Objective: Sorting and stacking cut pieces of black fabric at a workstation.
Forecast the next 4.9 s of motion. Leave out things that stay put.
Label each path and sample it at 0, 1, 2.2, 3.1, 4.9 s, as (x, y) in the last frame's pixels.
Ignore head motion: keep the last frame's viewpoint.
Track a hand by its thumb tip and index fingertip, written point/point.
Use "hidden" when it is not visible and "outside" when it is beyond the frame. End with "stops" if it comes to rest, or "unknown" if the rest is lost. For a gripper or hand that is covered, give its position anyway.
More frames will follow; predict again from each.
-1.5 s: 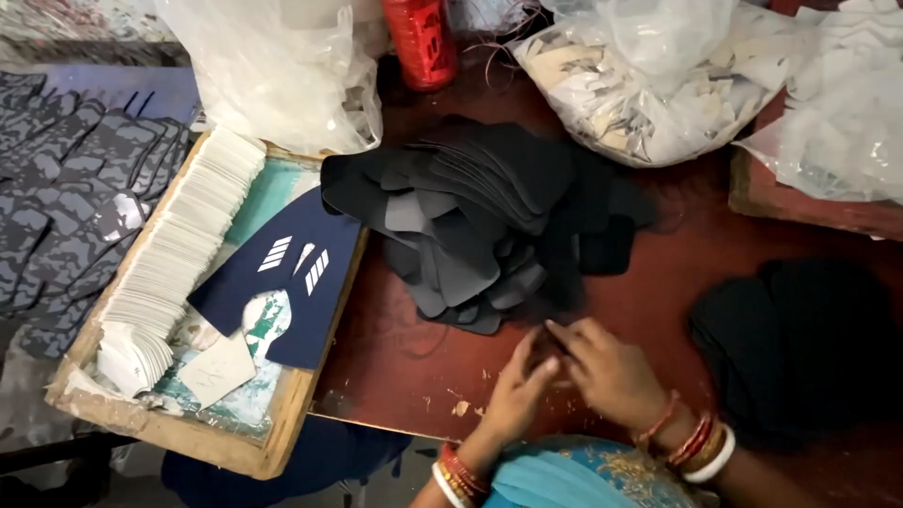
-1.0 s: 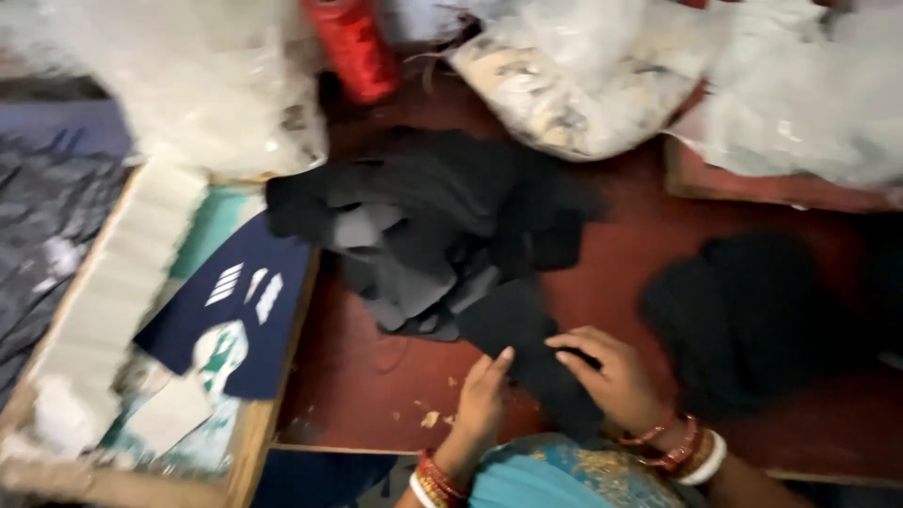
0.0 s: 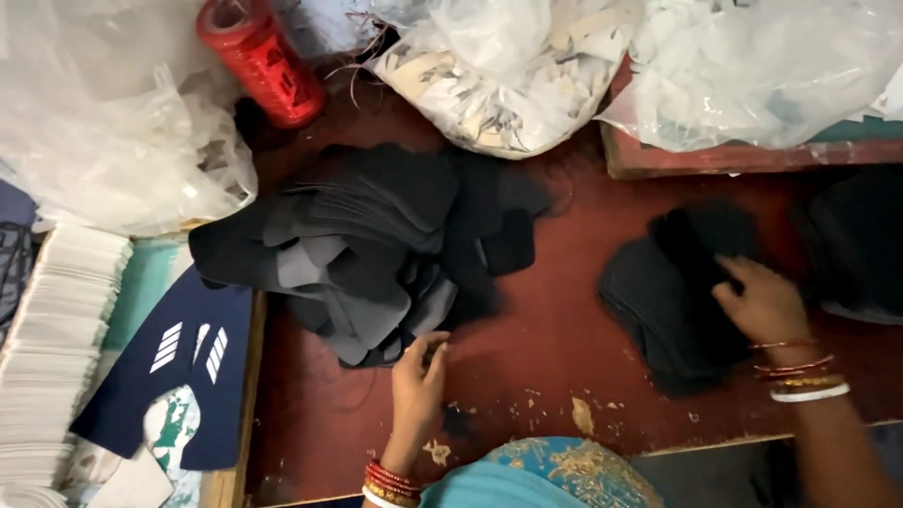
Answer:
bunch of black fabric pieces: (384, 195) (429, 257) (509, 359) (512, 372) (487, 332)
left hand: (443, 346)/(443, 336) (481, 317)/(493, 286) (551, 381)/(538, 352) (470, 452)/(428, 430) (497, 359)/(483, 348)
right hand: (722, 289)/(733, 256) (648, 290)/(644, 273) (531, 354)/(517, 320) (573, 361)/(540, 320) unknown

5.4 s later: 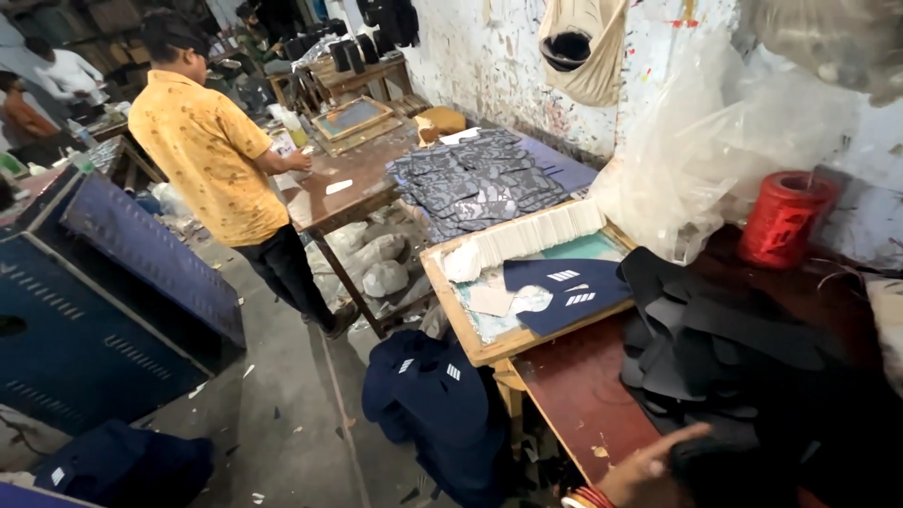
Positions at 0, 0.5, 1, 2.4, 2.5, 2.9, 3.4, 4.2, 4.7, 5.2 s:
bunch of black fabric pieces: (727, 463) (699, 483) outside outside outside outside outside outside outside outside
left hand: (661, 462)/(697, 431) (675, 484)/(715, 483) outside outside outside outside outside outside outside outside

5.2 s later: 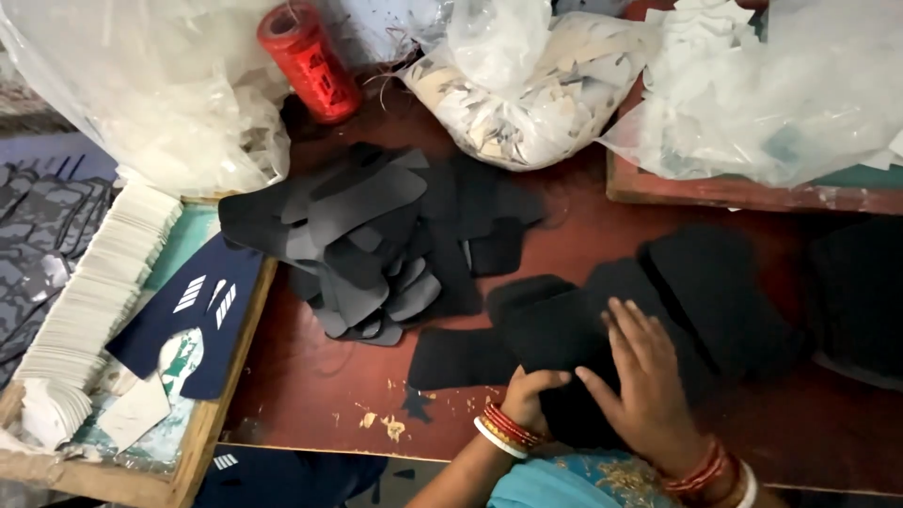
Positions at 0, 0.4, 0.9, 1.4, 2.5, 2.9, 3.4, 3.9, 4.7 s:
bunch of black fabric pieces: (550, 353) (545, 353) (524, 349) (522, 345) (552, 356) (562, 355) (544, 357) (528, 352) (549, 339)
black fabric piece: (586, 339) (710, 287) (720, 286) (720, 286) (720, 286) (720, 286) hidden hidden hidden
black fabric piece: hidden hidden hidden hidden (591, 366) (643, 354) (727, 296) (717, 289) (717, 289)
left hand: (558, 375)/(573, 350) (539, 369)/(564, 348) (521, 361)/(554, 324) (536, 364)/(552, 333) (552, 362)/(573, 352) (576, 364)/(589, 349) (539, 352)/(551, 337) (521, 356)/(547, 328) (549, 356)/(567, 347)
right hand: (588, 366)/(606, 317) (729, 302)/(758, 270) (668, 332)/(672, 313) (634, 350)/(642, 322) (619, 350)/(622, 331) (655, 341)/(647, 311) (745, 285)/(769, 245) (665, 330)/(665, 301) (609, 360)/(616, 340)

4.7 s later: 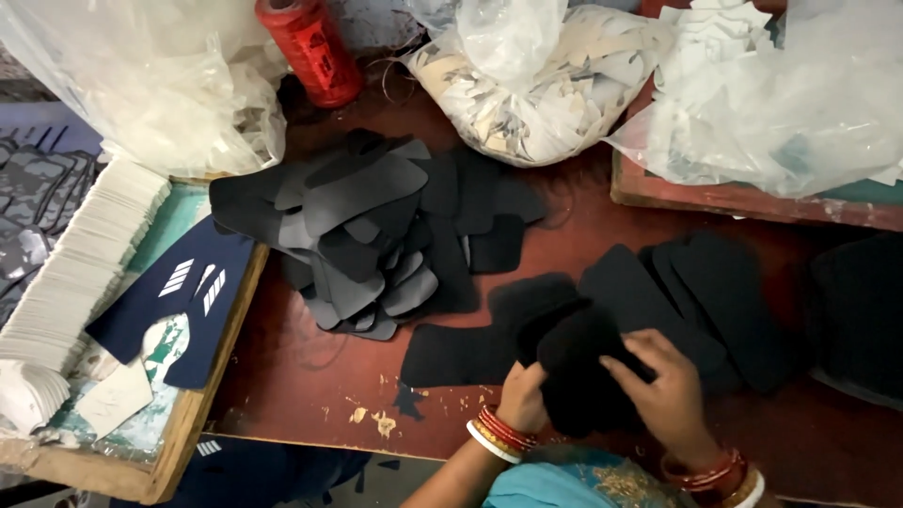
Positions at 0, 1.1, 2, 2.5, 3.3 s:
bunch of black fabric pieces: (547, 339) (521, 341) (530, 337) (560, 339) (546, 336)
black fabric piece: (586, 367) (620, 324) hidden hidden hidden
black fabric piece: hidden hidden hidden (581, 364) (630, 325)
left hand: (547, 355)/(565, 347) (511, 331)/(540, 318) (517, 328)/(549, 326) (562, 335)/(565, 331) (527, 343)/(534, 318)
right hand: (606, 362)/(614, 342) (646, 346)/(659, 332) (637, 341)/(655, 329) (610, 351)/(622, 335) (634, 342)/(644, 322)

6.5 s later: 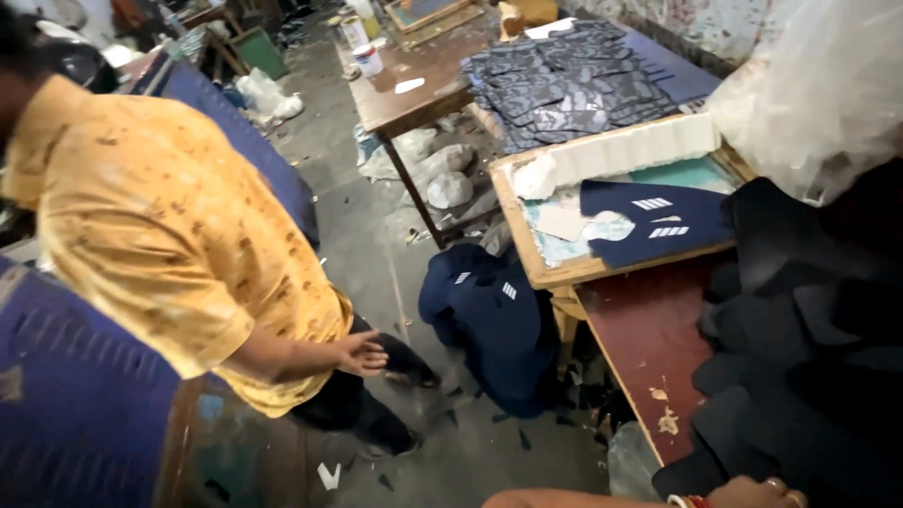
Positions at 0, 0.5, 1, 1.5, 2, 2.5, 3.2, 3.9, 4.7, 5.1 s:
bunch of black fabric pieces: hidden (763, 434) (751, 449) (771, 468) outside (753, 501) outside outside outside outside

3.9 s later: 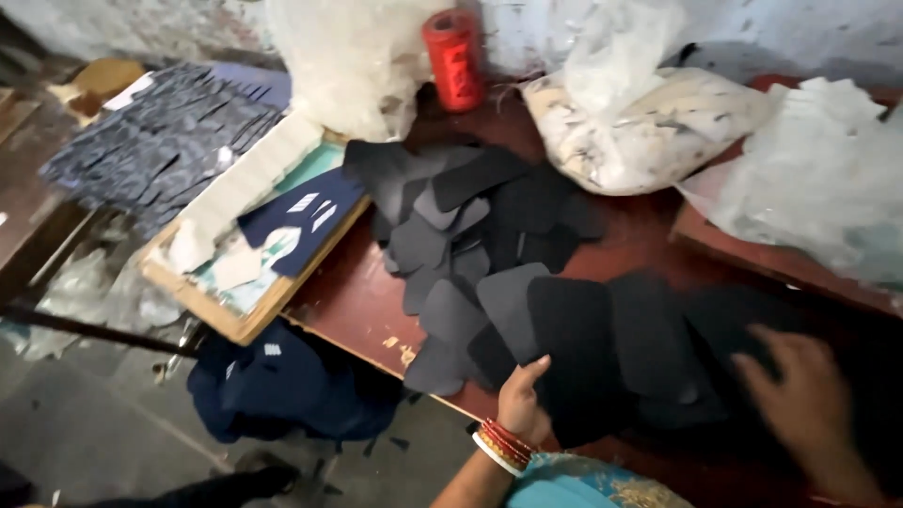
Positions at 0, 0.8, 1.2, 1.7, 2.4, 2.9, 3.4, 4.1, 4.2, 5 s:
bunch of black fabric pieces: (578, 360) (631, 348) (657, 347) (657, 347) hidden hidden hidden hidden hidden hidden
black fabric piece: (494, 353) (494, 353) (534, 311) (569, 330) (596, 367) (604, 380) (572, 365) (638, 357) (667, 357) hidden
left hand: (544, 358)/(560, 346) (611, 393)/(620, 382) (529, 343)/(492, 296) (547, 335)/(548, 324) (546, 347)/(586, 353) (556, 361)/(578, 351) (575, 373)/(585, 347) (570, 352)/(577, 330) (568, 352)/(570, 327) (454, 369)/(453, 361)
right hand: (742, 360)/(758, 330) (651, 376)/(657, 352) (757, 346)/(780, 317) (598, 340)/(602, 315) (622, 360)/(625, 342) (624, 357)/(633, 348) (639, 356)/(642, 356) (672, 367)/(683, 329) (712, 356)/(724, 321) (672, 345)/(685, 323)

